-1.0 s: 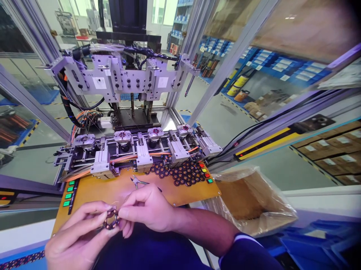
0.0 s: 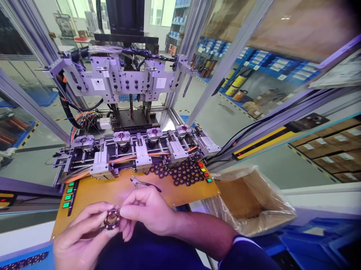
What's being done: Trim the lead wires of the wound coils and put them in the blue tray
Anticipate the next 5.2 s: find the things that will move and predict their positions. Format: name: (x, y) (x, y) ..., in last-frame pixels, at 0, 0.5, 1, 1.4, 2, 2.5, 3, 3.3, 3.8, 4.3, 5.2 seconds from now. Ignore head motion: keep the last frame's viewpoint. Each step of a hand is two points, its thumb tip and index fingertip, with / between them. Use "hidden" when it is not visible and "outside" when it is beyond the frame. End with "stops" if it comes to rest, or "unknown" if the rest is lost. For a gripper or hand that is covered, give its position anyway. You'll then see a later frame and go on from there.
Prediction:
copper-wound ring coil: (112, 219) (113, 220) (114, 219) (115, 218) (116, 218) (114, 214) (114, 212) (111, 214) (108, 219) (108, 226) (109, 225)
left hand: (110, 224)/(110, 216) (110, 224)/(109, 216) (111, 223)/(111, 211) (113, 222)/(114, 209) (115, 221)/(117, 209) (113, 219)/(112, 206) (114, 218)/(109, 208) (115, 220)/(105, 210) (116, 221)/(103, 213) (114, 228)/(103, 222) (113, 229)/(107, 221)
right hand: (120, 214)/(118, 220) (120, 217)/(119, 220) (121, 215)/(120, 219) (121, 215)/(119, 211) (124, 213)/(118, 214) (122, 207)/(120, 212) (116, 212)/(125, 209) (113, 225)/(124, 214) (112, 228)/(123, 223) (110, 234)/(115, 216) (114, 220)/(115, 216)

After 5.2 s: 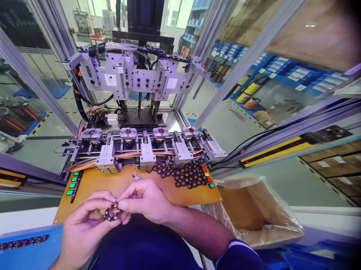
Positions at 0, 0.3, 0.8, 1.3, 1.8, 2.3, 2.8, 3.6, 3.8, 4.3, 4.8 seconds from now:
copper-wound ring coil: (112, 212) (112, 210) (114, 209) (116, 212) (114, 208) (115, 202) (115, 205) (115, 203) (115, 203) (115, 205) (112, 204)
left hand: (115, 218)/(110, 208) (115, 215)/(111, 206) (116, 214)/(111, 203) (117, 220)/(114, 207) (114, 214)/(112, 195) (114, 204)/(118, 190) (115, 210)/(115, 194) (116, 210)/(113, 193) (116, 210)/(113, 193) (116, 210)/(112, 194) (110, 208)/(109, 190)
right hand: (118, 207)/(118, 205) (116, 212)/(120, 203) (120, 203)/(120, 202) (125, 204)/(122, 204) (125, 202)/(123, 203) (123, 205)/(114, 188) (120, 207)/(111, 190) (118, 206)/(109, 187) (118, 207)/(109, 187) (118, 211)/(109, 188) (122, 210)/(109, 187)

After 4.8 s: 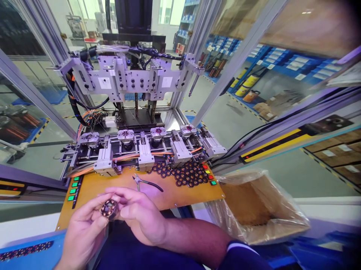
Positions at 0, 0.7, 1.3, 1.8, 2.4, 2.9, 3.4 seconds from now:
copper-wound ring coil: (109, 209) (112, 212) (110, 211) (95, 200) (104, 190) stops
left hand: (108, 214)/(106, 195) (109, 218)/(113, 208) (110, 218)/(107, 207) (99, 204)/(96, 201) (104, 161)/(102, 153) (125, 137)/(125, 132) (126, 137)/(126, 133)
right hand: (118, 216)/(106, 193) (136, 200)/(126, 194) (133, 205)/(127, 205) (173, 187)/(171, 184) (180, 154)/(175, 150) (161, 135)/(159, 129) (155, 135)/(153, 129)

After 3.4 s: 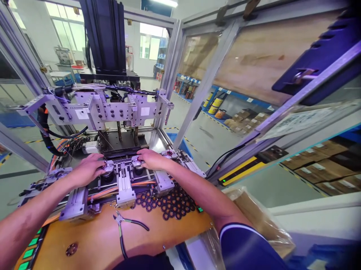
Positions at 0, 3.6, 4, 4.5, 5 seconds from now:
copper-wound ring coil: (105, 164) (56, 268) stops
copper-wound ring coil: (138, 159) (70, 258) stops
black unwound stator core: hidden (140, 243) outside outside (54, 178)
left hand: (105, 171)/(106, 165) outside/(122, 246) outside/(101, 263) outside outside/(31, 265)
right hand: (137, 165)/(135, 159) (143, 249)/(140, 246) outside outside (61, 180)/(58, 184)

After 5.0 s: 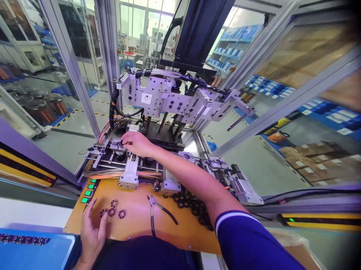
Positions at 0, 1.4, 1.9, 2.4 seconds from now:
black unwound stator core: hidden hidden (215, 218) (204, 240)
right hand: (124, 146)/(123, 149) (156, 163)/(146, 154) (210, 221)/(206, 216) (193, 250)/(190, 243)

